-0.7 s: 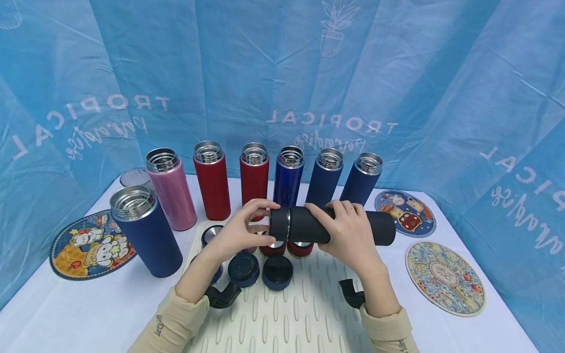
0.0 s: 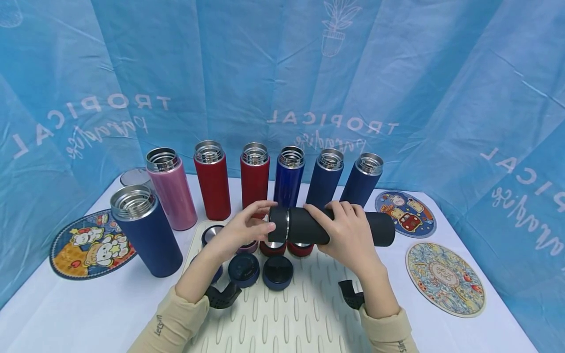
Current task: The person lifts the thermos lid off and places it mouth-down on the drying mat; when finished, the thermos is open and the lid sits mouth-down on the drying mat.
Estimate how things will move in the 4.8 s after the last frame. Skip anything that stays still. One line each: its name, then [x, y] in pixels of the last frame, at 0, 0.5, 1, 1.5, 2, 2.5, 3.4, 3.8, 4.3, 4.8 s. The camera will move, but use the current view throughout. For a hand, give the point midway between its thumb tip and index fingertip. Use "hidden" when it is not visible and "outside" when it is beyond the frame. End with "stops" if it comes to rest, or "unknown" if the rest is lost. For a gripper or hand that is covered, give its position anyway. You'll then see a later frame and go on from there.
black thermos body: [341, 227] [341, 227] [341, 227] [341, 227] [341, 227] [342, 225] [364, 208] [390, 218] [393, 222] [393, 222]
left hand: [270, 213] [271, 220] [271, 215] [274, 224] [271, 217] stops
right hand: [305, 223] [306, 222] [306, 222] [307, 222] [306, 222] [310, 220] [355, 207] [383, 207] [388, 208] [390, 210]

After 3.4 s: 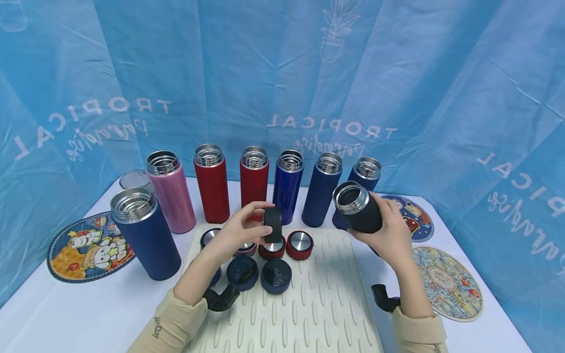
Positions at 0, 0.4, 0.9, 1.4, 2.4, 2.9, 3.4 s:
black thermos body: [362, 212] [388, 222] [391, 225] stops
black thermos lid: [273, 225] [274, 225] [274, 226] [275, 227] [319, 273] stops
left hand: [267, 216] [268, 217] [268, 217] [269, 218] [316, 271] [315, 277] [315, 277]
right hand: [353, 211] [381, 210] [386, 212] stops

